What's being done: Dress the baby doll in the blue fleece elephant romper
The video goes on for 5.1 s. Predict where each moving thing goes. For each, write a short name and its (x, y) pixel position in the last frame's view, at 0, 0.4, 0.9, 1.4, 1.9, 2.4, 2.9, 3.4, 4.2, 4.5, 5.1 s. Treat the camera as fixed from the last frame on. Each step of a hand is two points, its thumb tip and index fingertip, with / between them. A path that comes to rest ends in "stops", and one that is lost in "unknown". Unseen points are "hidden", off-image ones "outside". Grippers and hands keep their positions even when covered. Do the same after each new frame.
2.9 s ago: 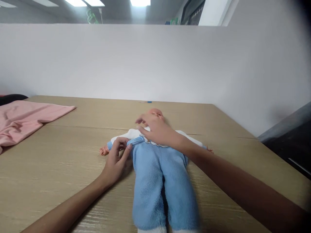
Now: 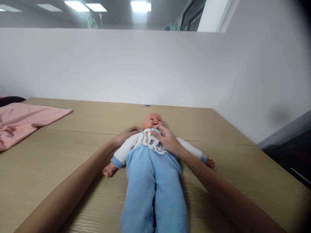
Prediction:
blue fleece elephant romper: (154, 170) (155, 169) (154, 172) (153, 176) (154, 177) (153, 176) (153, 175) (152, 175) (151, 175) (153, 177) (154, 176)
left hand: (141, 127)/(140, 130) (140, 138)/(141, 137) (148, 133)/(149, 130) (176, 143)/(178, 142) (175, 140)/(172, 139) (174, 139)/(170, 141) (165, 133)/(164, 130) (160, 136)/(163, 131) (166, 137)/(166, 133) (179, 149)/(175, 147) (180, 150)/(176, 147)
right hand: (150, 131)/(151, 132) (158, 136)/(162, 138) (197, 166)/(195, 150) (196, 145)/(197, 137) (183, 152)/(178, 152) (182, 144)/(181, 146) (173, 135)/(172, 138) (168, 131)/(166, 137) (193, 150)/(190, 143) (176, 168)/(175, 166) (176, 154)/(175, 156)

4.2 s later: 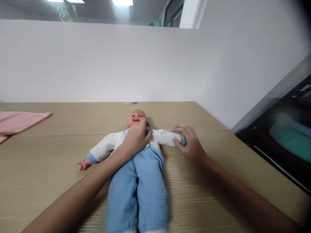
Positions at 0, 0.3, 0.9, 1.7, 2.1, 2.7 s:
baby doll in white top: (137, 137) (137, 137) (137, 137) (137, 138) (131, 139) (118, 128)
blue fleece elephant romper: (137, 168) (137, 169) (138, 168) (138, 170) (132, 172) (114, 164)
left hand: (150, 130)/(149, 127) (160, 140)/(157, 139) (161, 141)/(159, 139) (165, 143)/(164, 133) (152, 128)/(149, 120) (107, 110)/(120, 112)
right hand: (174, 140)/(171, 134) (158, 158)/(158, 156) (158, 145)/(159, 147) (175, 146)/(182, 131) (157, 161)/(154, 149) (129, 138)/(126, 139)

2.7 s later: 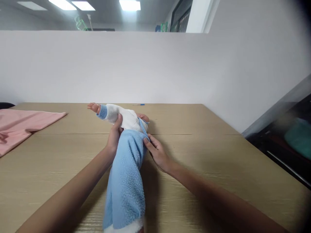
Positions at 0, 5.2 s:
baby doll in white top: (131, 128) (145, 131)
blue fleece elephant romper: (129, 162) (138, 166)
left hand: (123, 112)/(133, 114) (147, 110)/(145, 108)
right hand: (143, 138)/(139, 140) (177, 158)/(177, 158)

